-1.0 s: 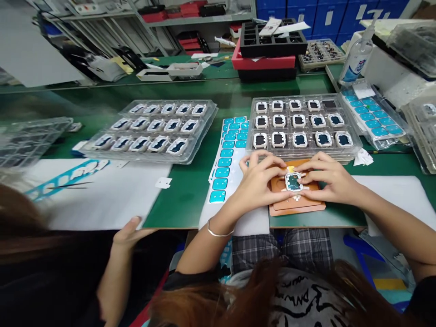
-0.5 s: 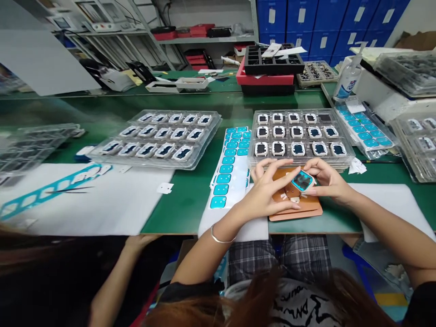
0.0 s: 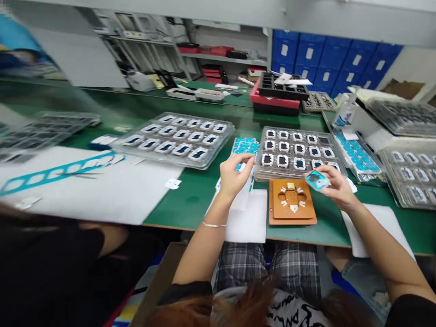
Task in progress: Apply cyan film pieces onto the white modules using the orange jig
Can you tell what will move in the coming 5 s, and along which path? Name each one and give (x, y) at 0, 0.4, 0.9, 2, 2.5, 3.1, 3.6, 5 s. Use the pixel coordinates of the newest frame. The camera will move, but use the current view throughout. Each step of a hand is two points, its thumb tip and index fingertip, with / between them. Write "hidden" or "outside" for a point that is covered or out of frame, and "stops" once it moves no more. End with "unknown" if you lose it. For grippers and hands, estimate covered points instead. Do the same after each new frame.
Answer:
white square module: (317, 180) (343, 148) (358, 139) hidden (321, 139) stops
white square module: (312, 139) (312, 139) (312, 139) (312, 139) (320, 149) (300, 184) (300, 184) hidden
sheet of cyan film pieces: (241, 173) (241, 173) (241, 173) (237, 176) (231, 174) stops
left hand: (250, 159)/(253, 158) (244, 160)/(242, 155) (251, 159)/(246, 155) (251, 159)/(248, 155) (263, 162)/(266, 159) (290, 204)/(293, 204) (292, 214)/(291, 206) (293, 213)/(291, 207)
right hand: (319, 190)/(315, 171) (345, 151)/(350, 147) (360, 130)/(358, 135) (309, 143)/(307, 140) (315, 153)/(314, 150) (303, 192)/(302, 191) (306, 192)/(303, 187) unknown

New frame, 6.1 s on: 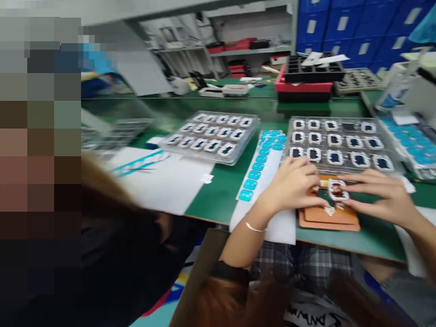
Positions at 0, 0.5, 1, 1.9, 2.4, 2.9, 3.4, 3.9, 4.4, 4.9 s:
white square module: (338, 190) (328, 197) (327, 196) (352, 187) (379, 132) (365, 129) (354, 126) stops
white square module: (313, 154) (313, 154) (313, 154) (313, 154) (313, 154) (313, 154) (313, 154) (320, 155) (340, 170) (344, 190)
sheet of cyan film pieces: (261, 168) (261, 168) (261, 168) (261, 168) (269, 166) (267, 159) (267, 162) (268, 161) stops
left hand: (334, 209)/(317, 190) (334, 206)/(323, 187) (334, 204)/(320, 190) (339, 188)/(336, 186) (272, 153)/(270, 147) (276, 160)/(269, 151) (258, 190)/(251, 184) (259, 191)/(251, 183) (261, 187)/(261, 182) (329, 204)/(336, 202)
right hand: (348, 200)/(342, 194) (336, 203)/(331, 197) (334, 205)/(331, 201) (362, 198)/(349, 174) (374, 144)/(381, 128) unknown

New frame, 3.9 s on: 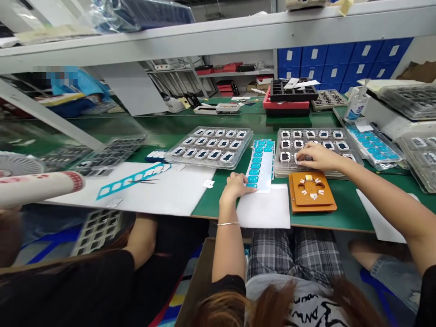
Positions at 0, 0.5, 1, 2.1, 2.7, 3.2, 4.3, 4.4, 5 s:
white square module: (300, 157) (314, 165) (318, 180) (310, 185) (309, 186) (309, 185) (317, 177) (318, 177) (332, 163)
left hand: (254, 193)/(246, 186) (256, 187)/(256, 183) (310, 191)/(315, 190) (310, 194)/(306, 180) (310, 195)/(307, 179) (310, 194)/(307, 180) (312, 195)/(314, 176) (310, 192)/(314, 179) (283, 166)/(280, 162)
right hand: (298, 165)/(295, 163) (315, 167)/(310, 163) (323, 188)/(319, 184) (314, 194)/(313, 190) (313, 194)/(313, 190) (313, 193)/(310, 189) (320, 186)/(319, 172) (321, 184)/(319, 172) (341, 168)/(327, 160)

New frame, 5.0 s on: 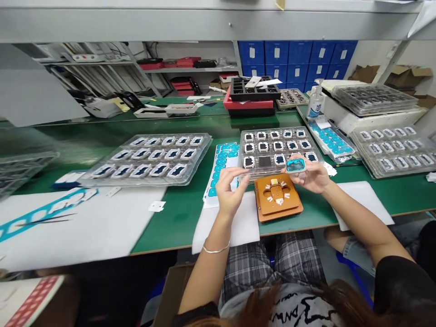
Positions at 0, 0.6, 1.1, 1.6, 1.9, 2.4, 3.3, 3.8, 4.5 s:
white square module: (295, 165) (282, 171) (280, 172) (281, 179) (281, 182) (280, 182) (282, 184) stops
left hand: (244, 174)/(241, 169) (283, 178)/(282, 159) (278, 180)/(281, 161) (285, 191)/(281, 171) (287, 195)/(283, 176) (285, 189)/(280, 179) (283, 188)/(283, 187) stops
right hand: (304, 169)/(291, 162) (285, 173)/(280, 161) (286, 173)/(278, 164) (286, 184)/(279, 171) (285, 184)/(278, 174) (284, 183)/(276, 169) (286, 180)/(280, 170) stops

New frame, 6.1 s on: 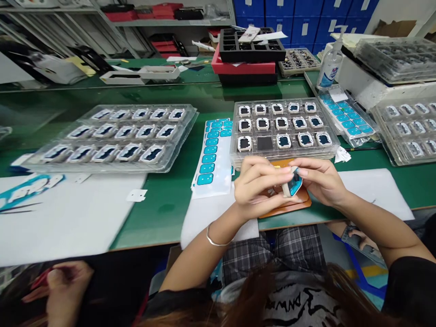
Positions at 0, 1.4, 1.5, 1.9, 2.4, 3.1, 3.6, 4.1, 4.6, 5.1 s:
left hand: (300, 198)/(294, 174) (301, 204)/(293, 175) (301, 204)/(293, 175) (302, 205)/(295, 177) (304, 204)/(296, 178) (304, 204)/(299, 178) (305, 208)/(300, 179) (294, 200)/(290, 170) (304, 210)/(299, 177) (307, 205)/(296, 178)
right hand: (298, 173)/(292, 165) (296, 175)/(296, 169) (296, 176)/(296, 169) (296, 177)/(296, 171) (295, 178)/(296, 173) (294, 179)/(297, 175) (294, 183)/(301, 178) (295, 180)/(296, 177) (294, 178)/(301, 181) (296, 178)/(300, 174)

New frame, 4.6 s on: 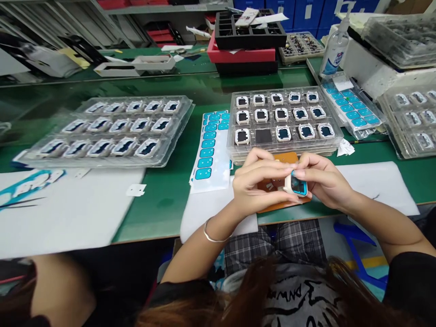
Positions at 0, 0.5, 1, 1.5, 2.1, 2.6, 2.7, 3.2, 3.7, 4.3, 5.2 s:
left hand: (303, 206)/(297, 172) (307, 201)/(294, 173) (307, 202)/(294, 173) (307, 199)/(293, 173) (309, 202)/(296, 175) (308, 200)/(295, 173) (308, 199)/(295, 173) (309, 200)/(296, 174) (308, 200)/(297, 174) (279, 183)/(291, 160) (295, 194)/(308, 171)
right hand: (293, 173)/(301, 175) (295, 173)/(299, 169) (295, 175)/(301, 170) (294, 171)/(302, 169) (292, 175)/(302, 170) (293, 171)/(301, 169) (293, 171)/(301, 168) (294, 171)/(302, 168) (293, 171)/(303, 168) (297, 185)/(295, 180) (298, 176)/(311, 200)

